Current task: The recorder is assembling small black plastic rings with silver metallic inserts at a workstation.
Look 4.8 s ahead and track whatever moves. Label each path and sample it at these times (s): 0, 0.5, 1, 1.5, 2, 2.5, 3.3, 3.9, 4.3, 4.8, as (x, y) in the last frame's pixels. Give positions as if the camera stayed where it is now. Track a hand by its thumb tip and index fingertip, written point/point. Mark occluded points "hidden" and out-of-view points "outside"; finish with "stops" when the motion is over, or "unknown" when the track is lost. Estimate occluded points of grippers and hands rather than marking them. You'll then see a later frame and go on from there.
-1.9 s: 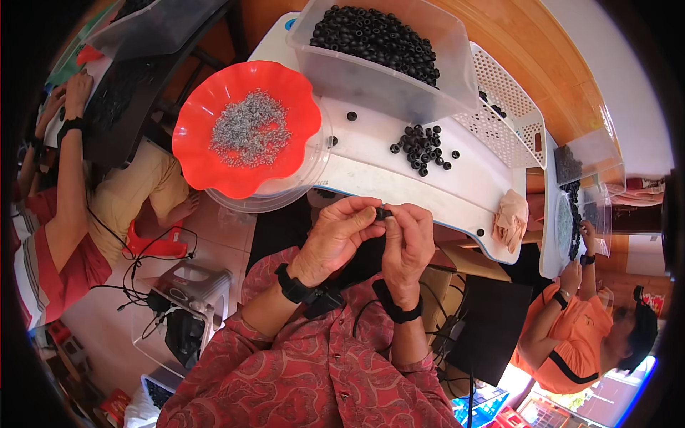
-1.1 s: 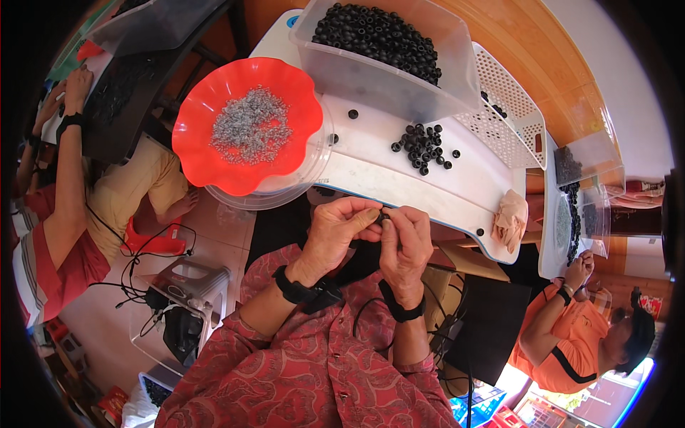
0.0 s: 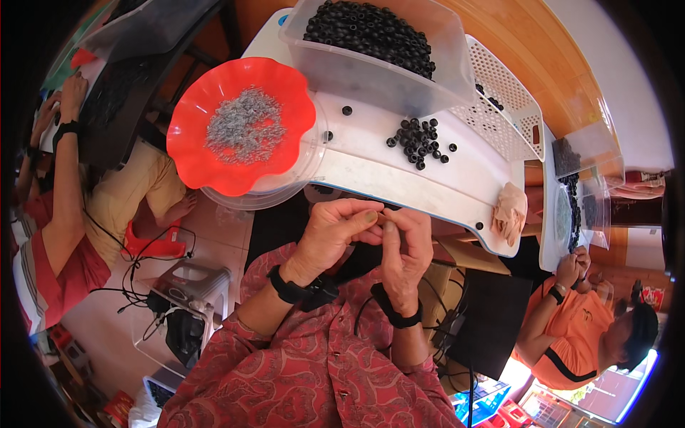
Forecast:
small black plastic ring: hidden (373, 219) (375, 218) (375, 218) (370, 210) (391, 182) hidden hidden hidden hidden
left hand: (368, 210)/(379, 205) (365, 214)/(382, 210) (364, 204)/(386, 208) (369, 208)/(389, 204) (357, 198)/(381, 193) (362, 182)/(370, 183) (356, 207)/(359, 208) (350, 209)/(350, 213) (383, 155)/(381, 151) (388, 146)/(388, 139)
right hand: (391, 223)/(391, 214) (341, 225)/(364, 206) (334, 231)/(375, 198) (336, 227)/(369, 197) (337, 223)/(375, 185) (390, 191)/(393, 182) (366, 172)/(365, 165) (345, 183)/(347, 179) (404, 194)/(406, 189) (403, 195)/(403, 190)

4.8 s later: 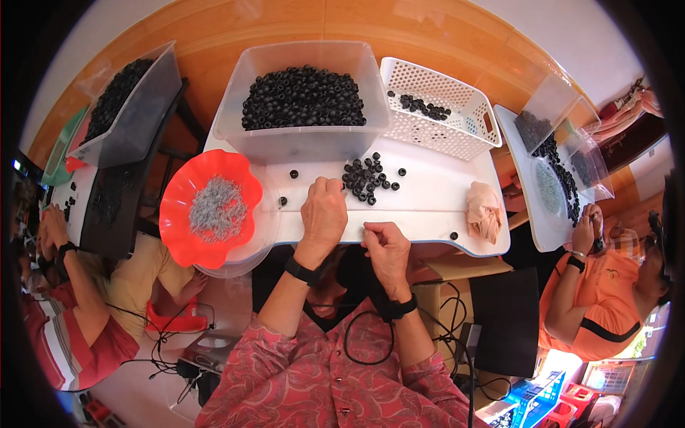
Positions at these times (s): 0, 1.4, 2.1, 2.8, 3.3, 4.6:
small black plastic ring: hidden (344, 189) (344, 189) (344, 207) (341, 225) (339, 236)
left hand: (341, 193)/(339, 186) (332, 254)/(340, 254) (308, 234)/(321, 227) (313, 239)/(323, 228) (312, 237)/(323, 225) (323, 242)/(336, 236)
right hand: (368, 231)/(368, 227) (333, 265)/(335, 247) (353, 197)/(351, 189) (349, 209)/(351, 204) (343, 228)/(347, 222) (345, 237)/(343, 230)

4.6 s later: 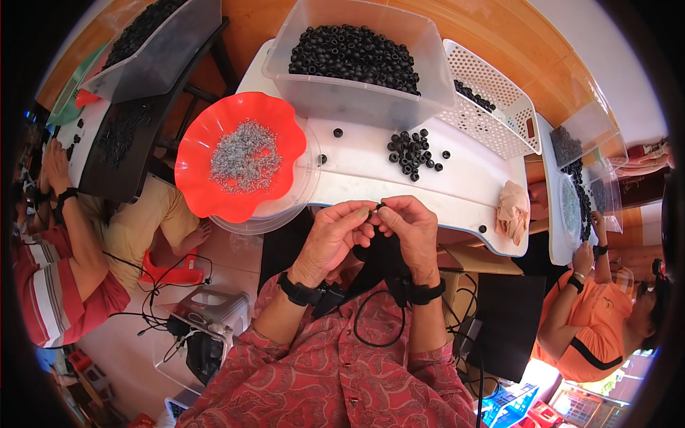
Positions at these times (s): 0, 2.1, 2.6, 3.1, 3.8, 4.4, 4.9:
small black plastic ring: (380, 207) (375, 213) (374, 215) (371, 217) hidden hidden (364, 227)
left hand: (361, 210)/(374, 206) (362, 213)/(371, 204) (361, 214)/(372, 205) (359, 216)/(367, 206) (369, 223)/(368, 208) (369, 226)/(368, 213) (356, 224)/(372, 211)
right hand: (384, 209)/(382, 201) (380, 222)/(384, 211) (380, 223)/(384, 213) (374, 223)/(378, 215) (374, 226)/(378, 219) (371, 230)/(374, 226) (342, 238)/(366, 204)

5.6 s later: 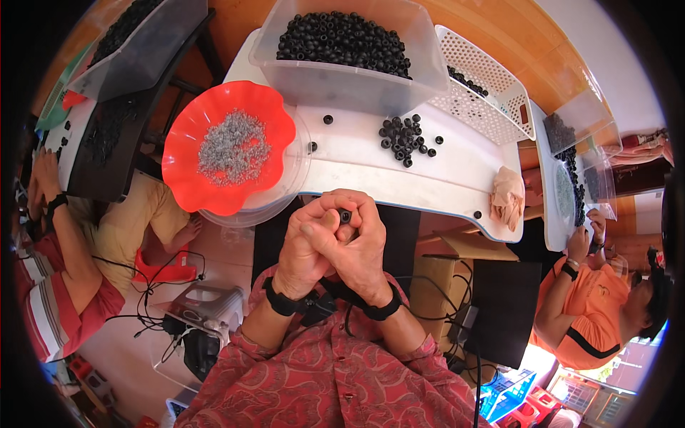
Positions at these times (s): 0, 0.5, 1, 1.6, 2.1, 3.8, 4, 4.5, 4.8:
small black plastic ring: (345, 216) (346, 218) (346, 210) (352, 189) (457, 107) hidden hidden hidden hidden
left hand: (321, 207)/(342, 204) (323, 225)/(358, 210) (334, 205)/(354, 198) (338, 174)/(354, 167) (357, 174)/(352, 162) (358, 196)/(359, 187) (350, 195)/(354, 186) (336, 205)/(338, 195) (336, 206)/(338, 196)
right hand: (310, 227)/(335, 198) (309, 236)/(341, 194) (313, 218)/(340, 195) (349, 198)/(353, 178) (469, 104)/(461, 109) (361, 204)/(363, 189) (360, 204)/(361, 188) (326, 154)/(319, 124) (324, 150)/(318, 131)

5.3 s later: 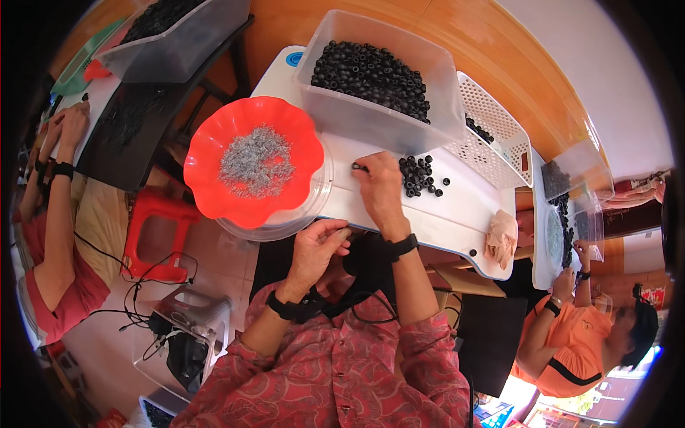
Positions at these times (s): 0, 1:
small black plastic ring: (356, 166) (391, 172)
right hand: (359, 173)/(359, 164) (331, 199)/(318, 178)

